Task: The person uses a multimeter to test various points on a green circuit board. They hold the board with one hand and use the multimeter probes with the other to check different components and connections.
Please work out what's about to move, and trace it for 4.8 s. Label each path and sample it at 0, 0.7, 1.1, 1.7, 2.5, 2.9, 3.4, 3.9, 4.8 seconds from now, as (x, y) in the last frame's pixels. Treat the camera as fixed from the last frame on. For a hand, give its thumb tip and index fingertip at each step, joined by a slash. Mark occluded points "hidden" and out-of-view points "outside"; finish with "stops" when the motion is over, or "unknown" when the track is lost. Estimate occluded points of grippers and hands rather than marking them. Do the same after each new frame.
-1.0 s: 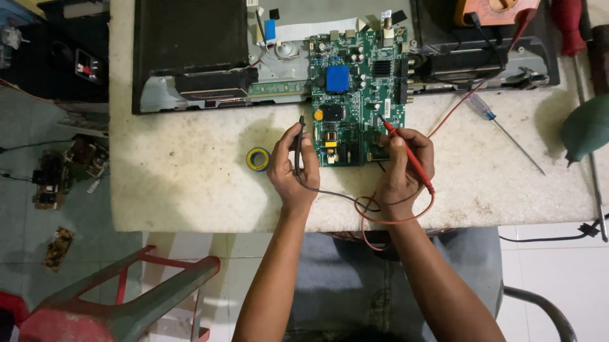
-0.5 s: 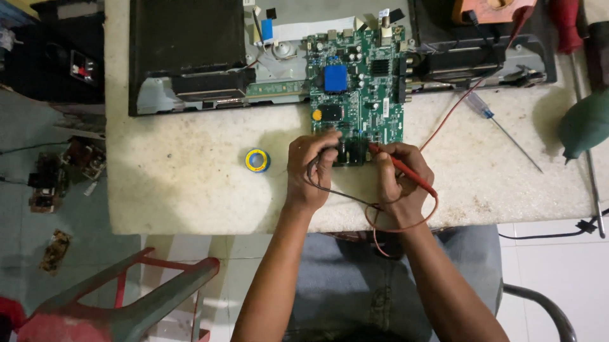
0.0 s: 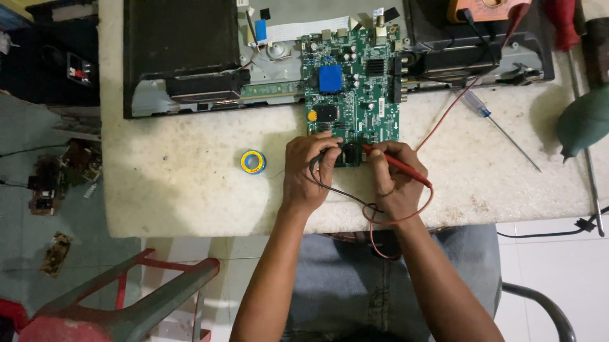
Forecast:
red multimeter probe: (395, 163) (391, 163) (391, 163) (391, 164) (391, 163) (389, 164) (372, 121) (369, 111) (366, 115)
black multimeter probe: (322, 154) (323, 152) (323, 152) (324, 152) (324, 151) (310, 150) (289, 115) (297, 117) (295, 117)
left hand: (339, 149)/(338, 148) (337, 147)/(338, 147) (339, 148)/(338, 148) (338, 147)/(338, 148) (338, 146)/(337, 147) (325, 136)/(329, 137) (300, 103)/(302, 99) (306, 105)/(307, 101) (302, 112)/(307, 106)
right hand: (374, 149)/(374, 148) (373, 150)/(372, 150) (375, 151)/(373, 151) (373, 151)/(372, 151) (372, 151)/(372, 151) (369, 147)/(368, 145) (354, 113)/(356, 107) (349, 103)/(347, 102) (348, 110)/(342, 106)

